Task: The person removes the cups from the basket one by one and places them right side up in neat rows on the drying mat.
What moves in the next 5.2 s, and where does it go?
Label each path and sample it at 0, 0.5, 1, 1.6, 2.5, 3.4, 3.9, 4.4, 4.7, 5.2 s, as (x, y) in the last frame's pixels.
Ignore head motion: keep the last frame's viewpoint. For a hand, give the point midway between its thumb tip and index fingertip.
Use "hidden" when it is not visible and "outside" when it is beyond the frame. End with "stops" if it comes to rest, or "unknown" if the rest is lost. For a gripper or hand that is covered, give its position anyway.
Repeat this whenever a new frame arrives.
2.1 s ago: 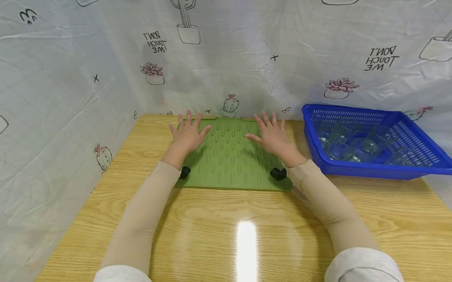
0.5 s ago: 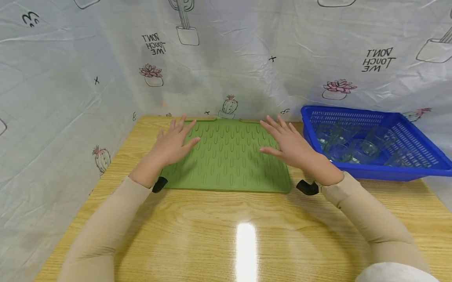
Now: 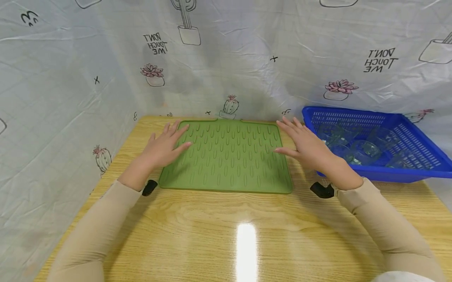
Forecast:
left hand: (186, 133) (179, 139) (175, 144) (173, 152) (174, 160) (175, 161) unknown
right hand: (275, 136) (295, 134) (313, 135) (329, 138) (336, 148) (334, 152) (333, 153) (336, 149) (337, 146) (340, 140)

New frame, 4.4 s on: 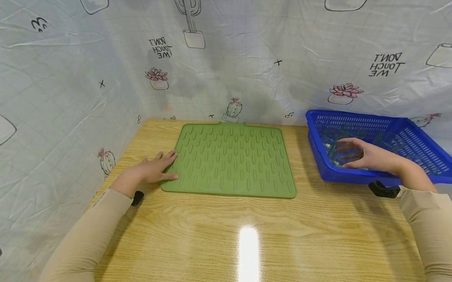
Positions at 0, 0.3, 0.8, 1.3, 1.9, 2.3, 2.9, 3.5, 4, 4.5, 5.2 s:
clear glass cup: (345, 152) (345, 150) (345, 147) (346, 142) (341, 138) (334, 133) (311, 125) (295, 118) (279, 119) (260, 125) (236, 134)
right hand: (340, 153) (342, 150) (344, 144) (347, 136) (340, 130) (331, 123) (308, 116) (290, 109) (275, 110) (254, 116) (230, 125)

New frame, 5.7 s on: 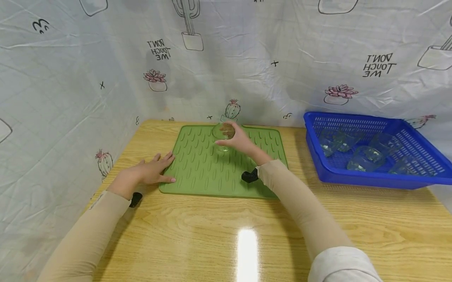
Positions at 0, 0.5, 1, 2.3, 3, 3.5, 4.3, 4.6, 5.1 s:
clear glass cup: (223, 139) (215, 140) (208, 140) (205, 140) stops
right hand: (217, 131) (207, 134) (201, 133) (199, 132) (202, 133) (206, 135) (218, 138) (223, 137) (241, 127)

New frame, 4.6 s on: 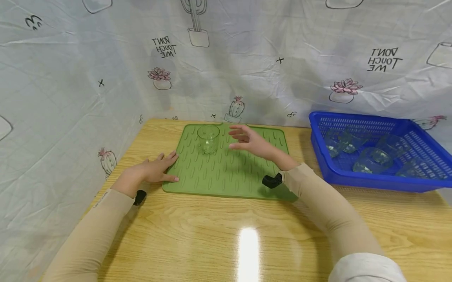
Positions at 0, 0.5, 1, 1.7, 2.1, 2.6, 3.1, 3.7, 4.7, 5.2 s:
right hand: (227, 136) (246, 126) (276, 114) (321, 99) (332, 104) (332, 114) (329, 127) (330, 138) (330, 142) (331, 138)

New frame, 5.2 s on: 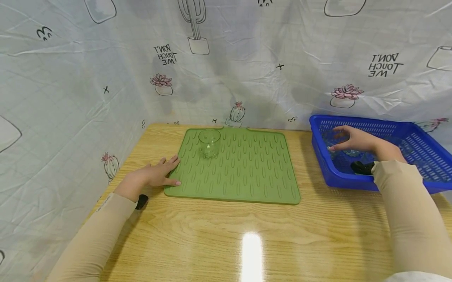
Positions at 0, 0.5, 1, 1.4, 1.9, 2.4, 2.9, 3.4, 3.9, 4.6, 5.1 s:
clear glass cup: (334, 143) (336, 140) (339, 137) (340, 132) (336, 129) (328, 125) (321, 122) (304, 120) (284, 123) (264, 126) (255, 134)
right hand: (332, 139) (339, 133) (342, 129) (344, 125) (338, 120) (329, 116) (314, 113) (297, 111) (277, 114) (258, 118) (248, 127)

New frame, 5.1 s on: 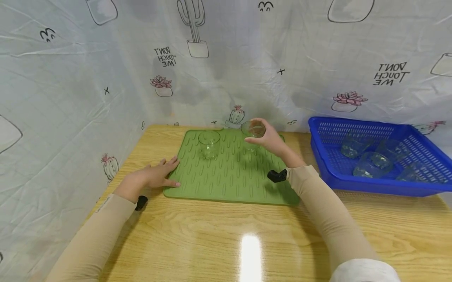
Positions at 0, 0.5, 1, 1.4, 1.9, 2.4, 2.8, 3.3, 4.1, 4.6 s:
clear glass cup: (253, 137) (246, 143) (244, 146) (242, 146) stops
right hand: (246, 130) (241, 135) (238, 139) (237, 138) (235, 139) (235, 141) (236, 141) (241, 141) (256, 144) (258, 158)

